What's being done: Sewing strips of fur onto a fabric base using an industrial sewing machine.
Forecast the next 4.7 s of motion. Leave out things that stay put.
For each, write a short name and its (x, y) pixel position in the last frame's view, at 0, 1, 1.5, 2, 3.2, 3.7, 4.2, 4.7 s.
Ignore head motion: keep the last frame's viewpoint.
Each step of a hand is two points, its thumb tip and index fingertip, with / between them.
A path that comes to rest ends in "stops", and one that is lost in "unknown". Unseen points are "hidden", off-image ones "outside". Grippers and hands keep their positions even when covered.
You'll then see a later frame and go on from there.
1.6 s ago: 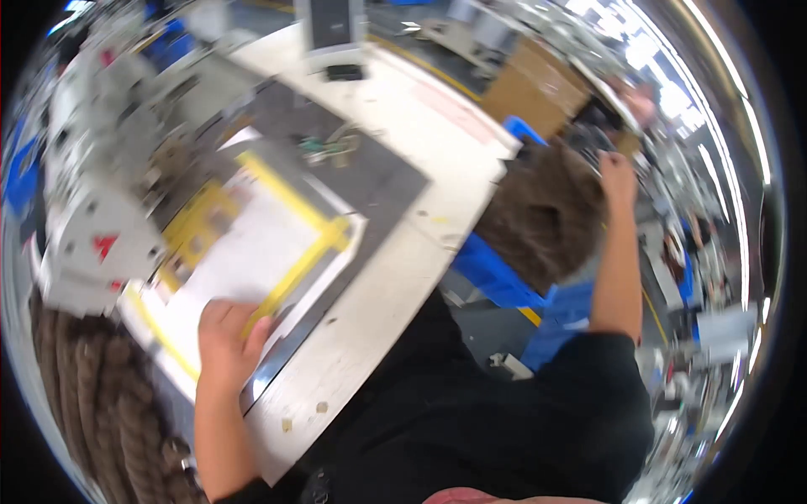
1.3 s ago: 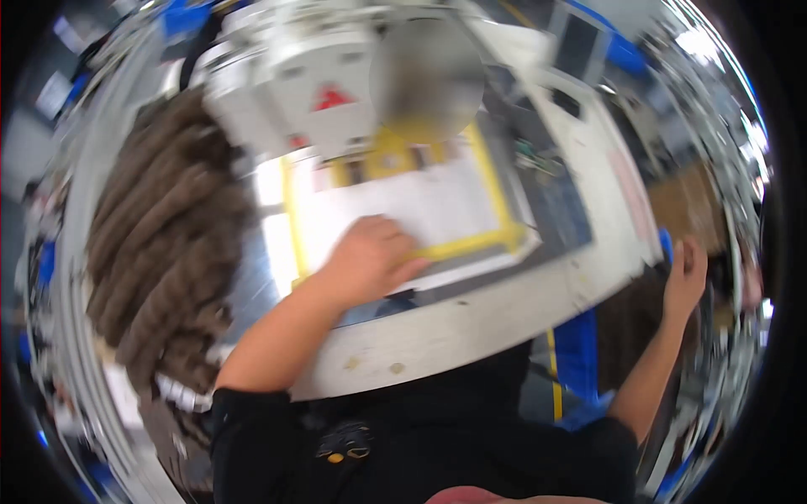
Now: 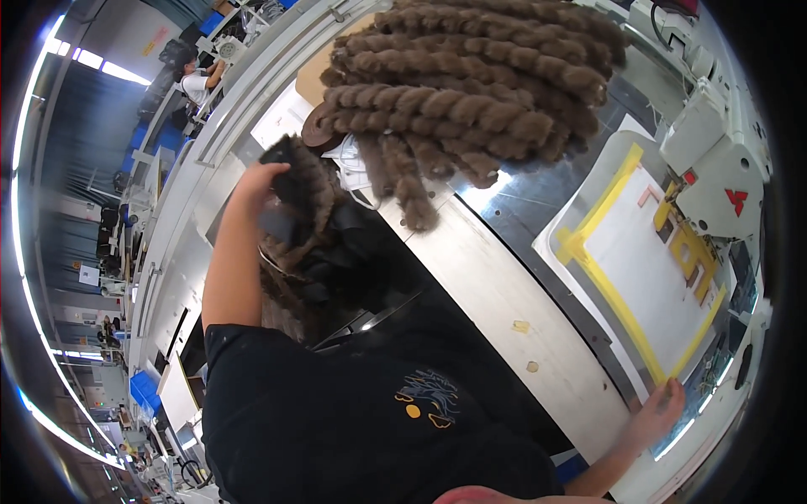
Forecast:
brown fur panel with black straps: (303, 202) (676, 339) (644, 385) (620, 362) (583, 345) (609, 324) (620, 333) (614, 323)
left hand: (286, 163)/(284, 169) (611, 209)/(640, 140) (605, 324)/(653, 300) (631, 265)/(629, 269) (623, 177)/(605, 177) (642, 144)/(638, 135) (625, 243)/(622, 220) (603, 238)/(620, 220)
right hand: (666, 389)/(675, 380) (668, 395)/(699, 377) (671, 422)/(690, 408) (647, 402)/(674, 365) (697, 315)/(694, 323) (733, 281)/(723, 284) (678, 333)/(685, 322) (669, 329)/(678, 314)

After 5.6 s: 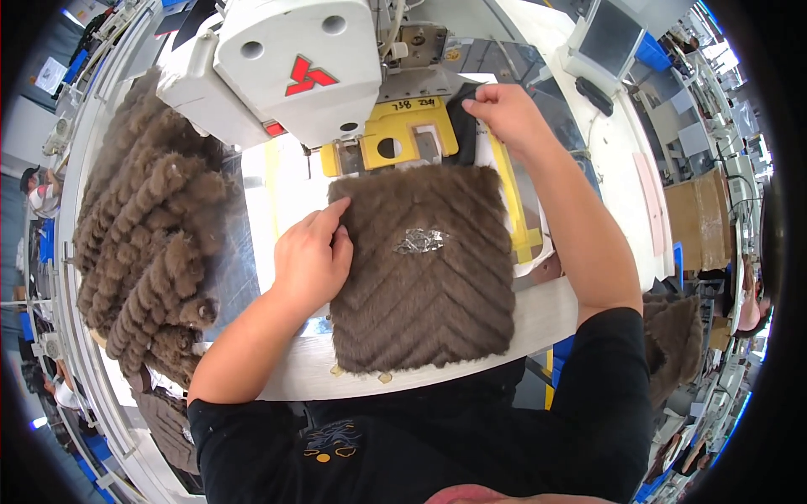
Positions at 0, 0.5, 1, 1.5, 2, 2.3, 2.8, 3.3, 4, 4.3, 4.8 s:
brown fur panel with black straps: (422, 267) (422, 260) (420, 256) (410, 239) (403, 253) (405, 255) (407, 254) (416, 246) (426, 241) (426, 243) (413, 254)
left hand: (339, 232)/(343, 202) (333, 230)/(334, 201) (326, 220)/(324, 191) (316, 186)/(313, 163) (311, 198)/(308, 175) (311, 195)/(309, 182) (312, 199)/(310, 181) (321, 197)/(314, 191) (327, 198)/(322, 169) (326, 199)/(318, 167) (314, 199)/(315, 178)
right hand: (464, 101)/(478, 116) (478, 159)/(485, 150) (478, 188)/(475, 166) (467, 163)/(463, 152) (467, 178)/(467, 146) (473, 181)/(468, 146) (471, 172)/(465, 143) (478, 168)/(476, 129) (485, 165)/(474, 133) (484, 163)/(474, 136) (468, 168)/(471, 130)

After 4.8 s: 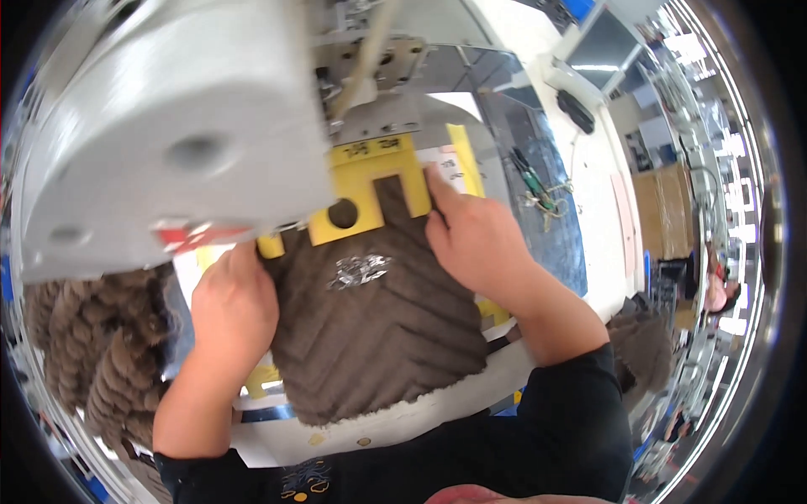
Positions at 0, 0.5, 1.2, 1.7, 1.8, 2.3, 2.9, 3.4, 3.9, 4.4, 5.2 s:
brown fur panel with black straps: (373, 306) (372, 310) (372, 295) (369, 292) (366, 292) (369, 281) (371, 288) (385, 431) stops
twisted brown fur strip: hidden hidden hidden hidden hidden hidden (69, 392) (194, 469) (272, 402) (311, 402) (338, 429)
left hand: (254, 270)/(252, 243) (245, 272)/(245, 270) (251, 255)/(247, 224) (252, 247)/(249, 216) (251, 245)/(250, 219) (192, 313)/(173, 289) (103, 437)/(69, 425) outside/(122, 464) outside/(137, 415) outside/(200, 417) (299, 482)/(274, 463)
right hand: (437, 216)/(439, 167) (429, 231)/(432, 193) (438, 205)/(428, 183) (440, 201)/(429, 175) (438, 201)/(427, 175) (441, 195)/(432, 165) (451, 191)/(458, 151) (409, 426)/(404, 368) (460, 341)/(452, 320) (468, 345)/(456, 330) (394, 413)/(401, 379)

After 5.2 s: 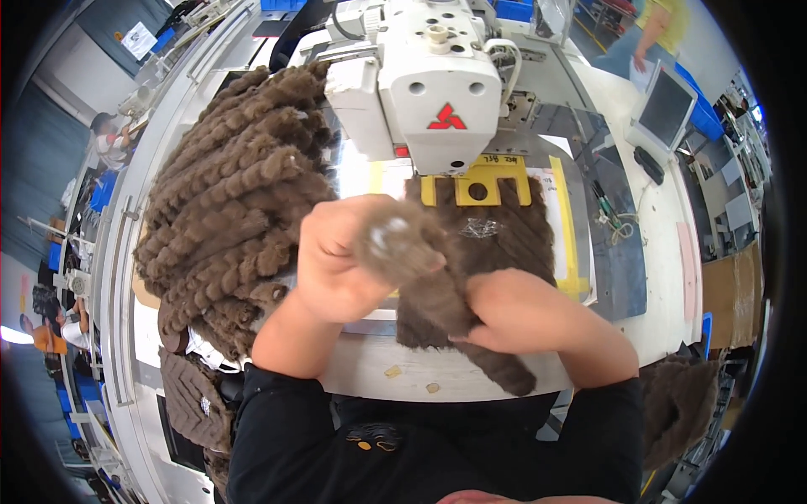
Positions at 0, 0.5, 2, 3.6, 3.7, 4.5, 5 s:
twisted brown fur strip: (441, 302) (478, 334) (444, 293) (451, 285) (451, 286) (452, 287) (456, 281)
left hand: (426, 267)/(423, 237) (463, 289)/(468, 273) (422, 244)/(458, 215) (435, 217)/(449, 195) (435, 217)/(449, 195) (435, 216)/(443, 199) (435, 221)/(444, 199)
right hand: (474, 342)/(487, 317) (481, 297)/(486, 266) (453, 188)/(457, 183) (458, 177)/(463, 172) (459, 178)/(464, 173) (455, 177)/(455, 165) (474, 206)/(460, 196)

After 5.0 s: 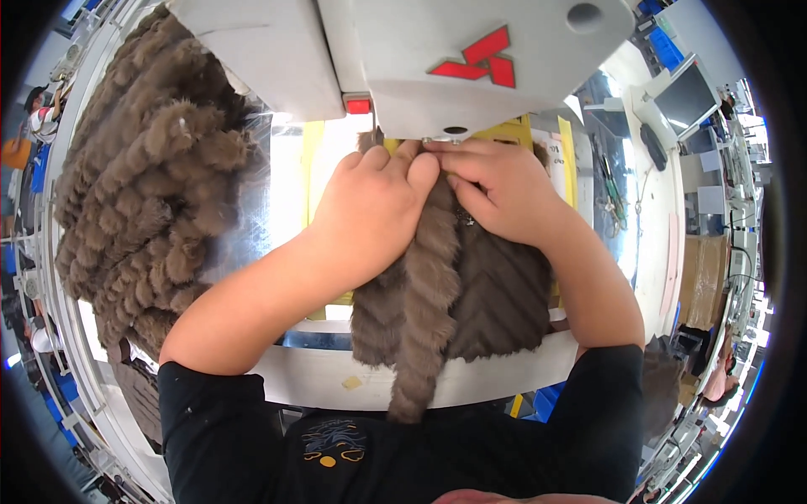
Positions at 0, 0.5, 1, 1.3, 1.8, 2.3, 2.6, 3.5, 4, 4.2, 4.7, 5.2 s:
twisted brown fur strip: (430, 280) (429, 272) (422, 270) (422, 272) (428, 273) (432, 275) (446, 281) (443, 275) (435, 263) (428, 264) (417, 266) (412, 269)
left hand: (401, 194)/(415, 164) (394, 200)/(409, 175) (392, 197)/(403, 177) (390, 197)/(404, 176) (398, 198)/(417, 169) (411, 200)/(420, 172) (428, 228)/(453, 189) (423, 214)/(443, 174) (409, 200)/(429, 156) (394, 201)/(416, 156) (374, 204)/(417, 149) (377, 201)/(403, 170)
right hand: (459, 178)/(439, 162) (449, 188)/(434, 166) (452, 189)/(431, 163) (452, 187)/(433, 163) (464, 184)/(448, 164) (469, 176)/(450, 162) (474, 171)/(453, 162) (476, 148)/(455, 145) (466, 124)/(460, 116) (458, 123)/(449, 107) (472, 139)/(454, 136) (456, 176)/(430, 165)

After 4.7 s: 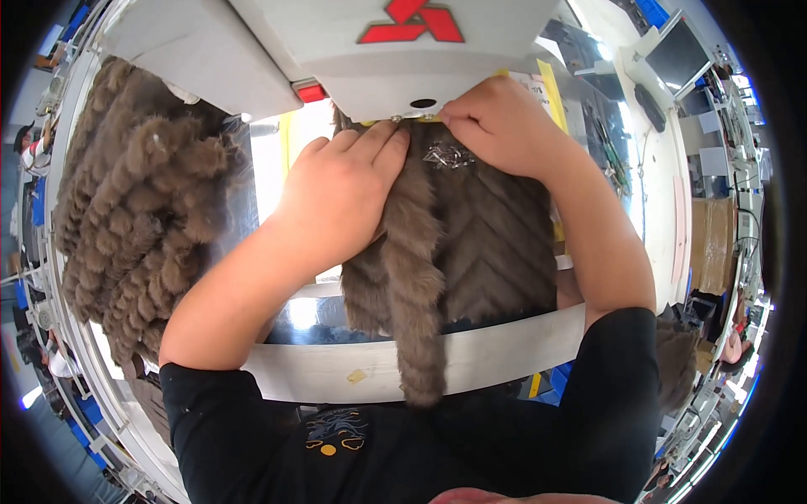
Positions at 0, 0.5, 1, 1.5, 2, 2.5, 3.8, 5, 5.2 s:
twisted brown fur strip: (412, 252) (407, 255) (409, 257) (412, 264) (418, 264) (402, 268) (277, 361) (340, 347) (330, 309)
left hand: (363, 192)/(400, 131) (365, 188)/(388, 153) (367, 195)/(392, 156) (369, 219)/(396, 177) (360, 232)/(400, 183) (347, 233)/(382, 181) (301, 414)/(259, 413) (346, 381)/(338, 349) (396, 426)/(408, 383)
right hand: (458, 114)/(440, 114) (444, 155)/(416, 146) (442, 161)/(418, 151) (449, 177)/(435, 181) (456, 180)/(451, 184) (442, 177)/(434, 182) (335, 344)/(341, 337) (369, 441)/(409, 430) (425, 419)/(454, 400)

